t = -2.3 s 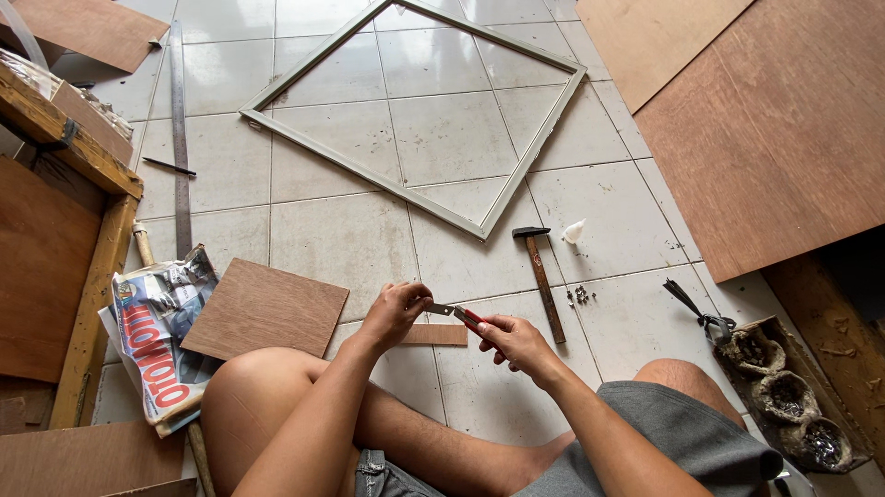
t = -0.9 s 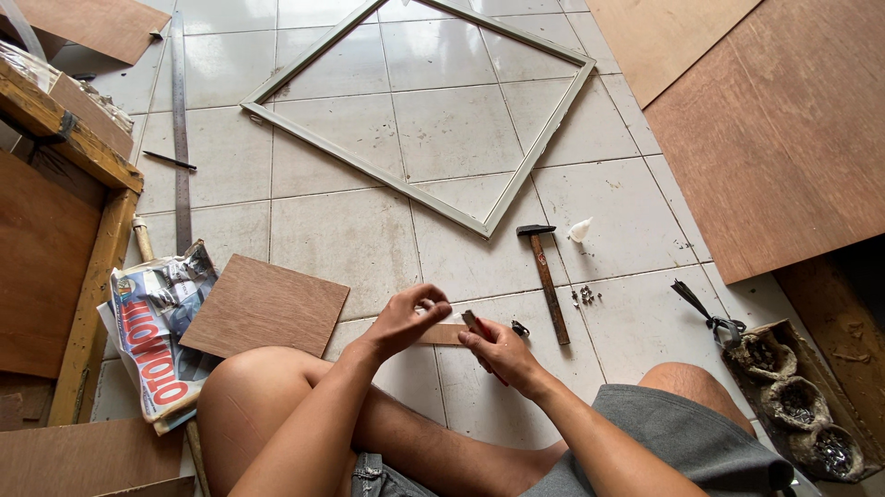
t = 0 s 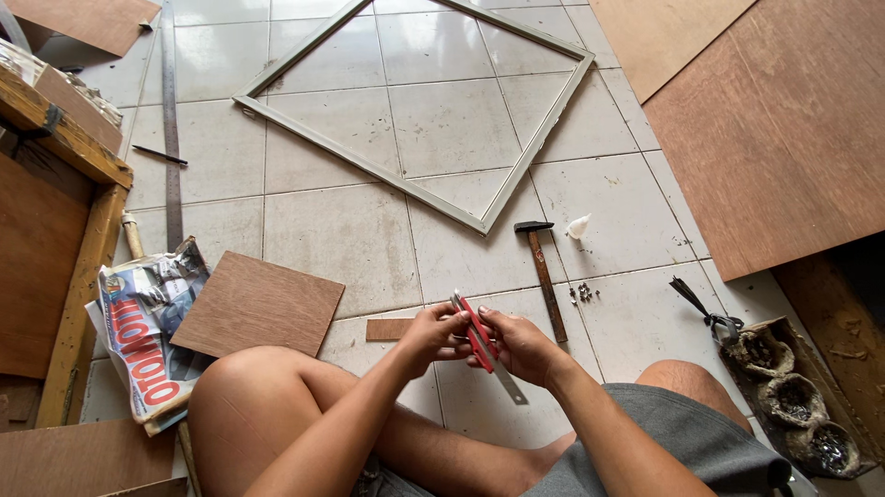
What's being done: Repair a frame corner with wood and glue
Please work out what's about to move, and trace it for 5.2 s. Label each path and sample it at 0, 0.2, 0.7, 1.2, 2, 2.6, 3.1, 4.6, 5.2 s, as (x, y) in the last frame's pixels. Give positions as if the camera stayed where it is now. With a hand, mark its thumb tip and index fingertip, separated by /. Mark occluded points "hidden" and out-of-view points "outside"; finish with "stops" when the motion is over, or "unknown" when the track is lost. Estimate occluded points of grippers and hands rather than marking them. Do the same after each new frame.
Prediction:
red utility knife: (477, 337) (473, 332) (432, 283) (430, 284) (450, 297) (455, 305) (450, 292) (475, 312) (497, 311)
black knife slider: hidden hidden (502, 323) (491, 321) (475, 320) hidden hidden hidden hidden
narrow plywood strip: (398, 330) (398, 330) (398, 330) (398, 330) (398, 330) (398, 330) (398, 330) (441, 295) (450, 318)
left hand: (476, 310)/(472, 313) (463, 308)/(460, 312) (416, 270)/(415, 273) (414, 268)/(412, 272) (437, 279)/(433, 283) (446, 284)/(443, 293) (440, 281)/(465, 299) (456, 310)/(452, 302) (456, 321)/(453, 292)
right hand: (482, 308)/(466, 321) (495, 296)/(484, 313) (487, 336)/(496, 323) (480, 332)/(484, 321) (468, 321)/(475, 311) (457, 334)/(446, 330) (460, 307)/(466, 339) (480, 327)/(483, 321) (480, 327)/(490, 325)

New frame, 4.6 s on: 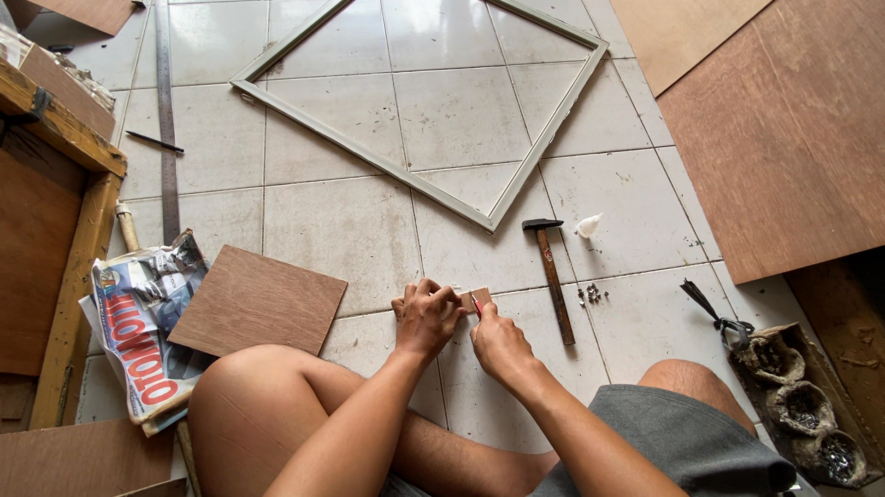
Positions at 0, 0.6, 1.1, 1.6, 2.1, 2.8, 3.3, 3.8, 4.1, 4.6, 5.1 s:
red utility knife: (480, 312) (504, 314) (506, 311) (500, 324) (489, 324) (496, 342) (501, 326) (498, 319) (484, 316) (483, 315) (498, 343)
narrow plywood strip: (451, 302) (459, 326) (405, 328) (396, 326) stops
left hand: (461, 310)/(457, 302) (460, 321)/(458, 292) (439, 305)/(432, 304) (473, 321)/(472, 322) (473, 317)/(469, 320) (472, 315)/(471, 315) (470, 300)/(473, 296) (464, 315)/(469, 318) (469, 312)/(467, 317) stops
right hand: (485, 328)/(488, 321) (486, 330)/(497, 328) (482, 317)/(491, 311) (495, 335)/(503, 333) (491, 342)/(498, 334) (503, 362)/(507, 355) (500, 345)/(500, 341) (497, 335)/(502, 327) (486, 334)/(493, 326) (490, 333)/(495, 327) (502, 363)/(509, 358)

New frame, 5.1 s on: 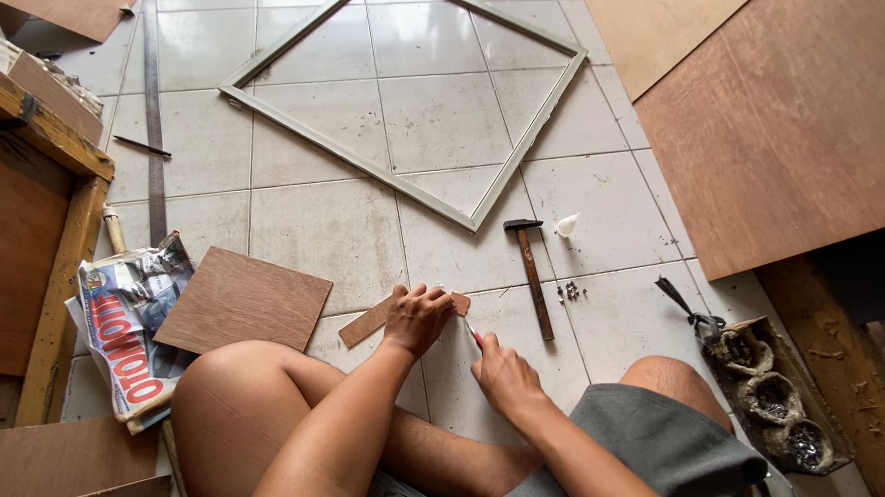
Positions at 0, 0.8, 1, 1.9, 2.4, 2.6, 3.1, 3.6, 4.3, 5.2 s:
red utility knife: (478, 340) (507, 294) (499, 304) (480, 327) (475, 332) (474, 332) (472, 333) (472, 334) (466, 321) (500, 293)
small plywood triangle: (462, 304) (477, 321) (475, 331) (447, 310) (443, 310) (444, 311) (444, 310) (445, 309) (443, 305) (471, 305)
left hand: (451, 303)/(444, 313) (466, 312)/(465, 310) (457, 308)/(456, 305) (444, 304)/(444, 317) (437, 306)/(443, 316) (437, 305)/(443, 316) (438, 306)/(444, 317) (437, 306)/(443, 318) (437, 303)/(444, 314) (472, 309)/(473, 306)
right hand: (483, 359)/(490, 353) (481, 315)/(492, 306) (479, 326)/(487, 319) (477, 344)/(485, 338) (476, 343)/(484, 339) (476, 341)/(483, 338) (474, 342)/(482, 340) (472, 345)/(483, 347) (467, 332)/(482, 334) (474, 300)/(477, 304)

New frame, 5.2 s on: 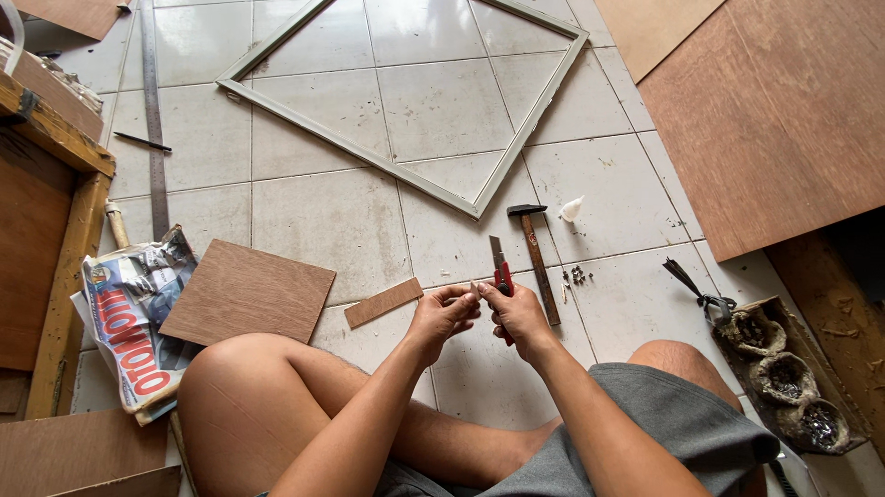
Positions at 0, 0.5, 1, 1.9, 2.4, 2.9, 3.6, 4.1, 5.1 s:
red utility knife: (503, 277) (485, 307) (480, 318) (476, 315) (475, 315) (477, 315) (475, 308) (491, 311) (510, 338)
small plywood triangle: (474, 290) (448, 298) (451, 296) (450, 295) (452, 297) (452, 292) (450, 290) (453, 291) (492, 211)
left hand: (476, 294)/(476, 292) (444, 295)/(448, 302) (440, 291)/(450, 302) (441, 290)/(449, 299) (440, 290)/(449, 301) (442, 291)/(449, 301) (440, 289)/(448, 298) (443, 287)/(452, 293) (458, 197)/(458, 194)
right hand: (477, 284)/(480, 289) (480, 316)/(486, 322) (483, 331)/(494, 331) (479, 331)/(491, 329) (479, 329)/(491, 328) (478, 330)/(490, 331) (476, 322)/(489, 322) (493, 327)/(507, 324) (497, 209)/(497, 209)

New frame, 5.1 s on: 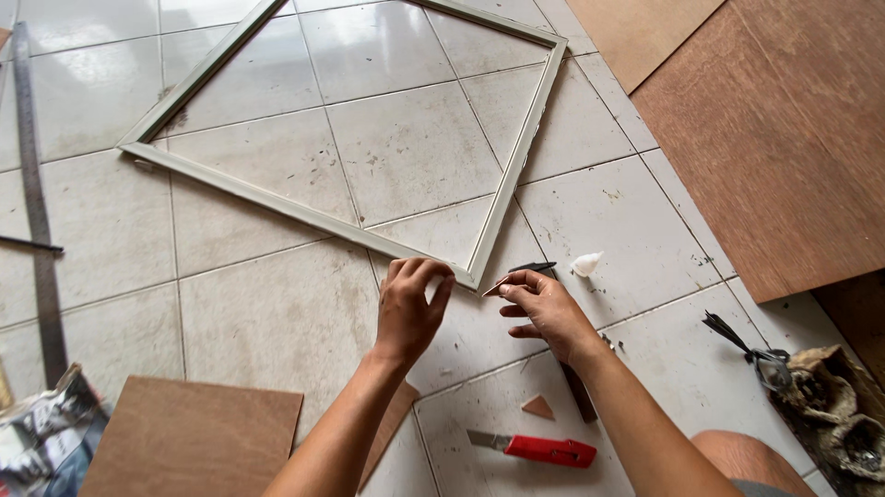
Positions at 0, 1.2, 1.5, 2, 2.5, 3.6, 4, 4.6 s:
small plywood triangle: (494, 289) (473, 272) (472, 272) (455, 264) (438, 257) stops
small white glue bottle: (585, 265) (585, 265) (585, 265) (585, 265) (564, 251) (498, 290) stops
left hand: (450, 279)/(450, 276) (452, 298)/(465, 270) (452, 301)/(464, 270) (477, 313)/(476, 268) (478, 316)/(479, 272) (465, 303)/(453, 261) stops
right hand: (501, 289)/(499, 284) (475, 272)/(478, 261) (474, 272)/(478, 262) (624, 251)/(618, 264) (545, 242)/(546, 243) (485, 290)/(493, 295) (486, 291)/(494, 297) (487, 294)/(496, 303)

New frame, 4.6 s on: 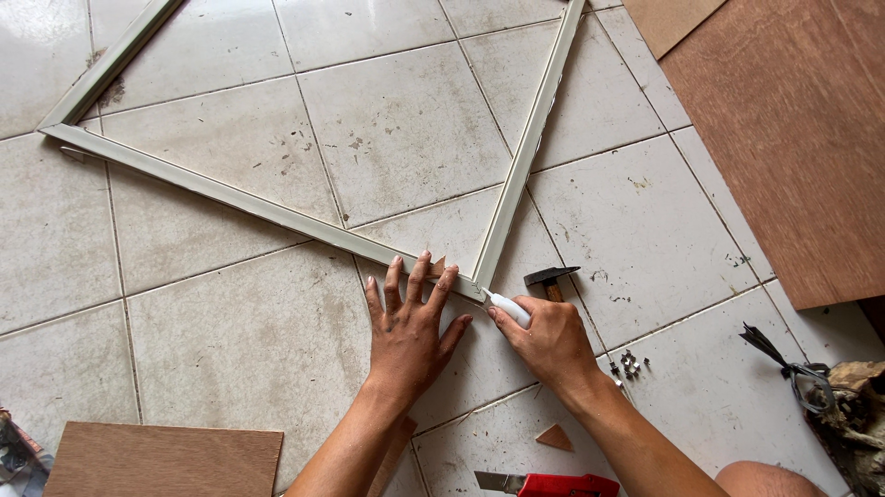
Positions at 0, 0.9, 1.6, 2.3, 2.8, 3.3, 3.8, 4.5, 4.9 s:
small plywood triangle: (438, 268) (438, 268) (431, 273) (429, 272) (431, 271) (460, 281) (471, 287) (480, 285) (479, 285)
small white glue bottle: (509, 309) (508, 301) (503, 308) (492, 311) (498, 314) (603, 262) stops
left hand: (469, 320)/(453, 272) (469, 319)/(453, 272) (430, 293)/(437, 284) (425, 291)/(434, 286) (425, 292)/(435, 282) (455, 291)/(456, 267) (459, 291)/(465, 270) (450, 279)/(451, 252) (449, 295)/(458, 277)
right hand: (495, 310)/(504, 318) (495, 302)/(506, 309) (488, 305)/(499, 317) (480, 311)/(492, 323) (483, 314)/(499, 328) (592, 266)/(600, 255) (487, 299)/(505, 272) (485, 295)/(495, 273) (484, 295)/(495, 274)

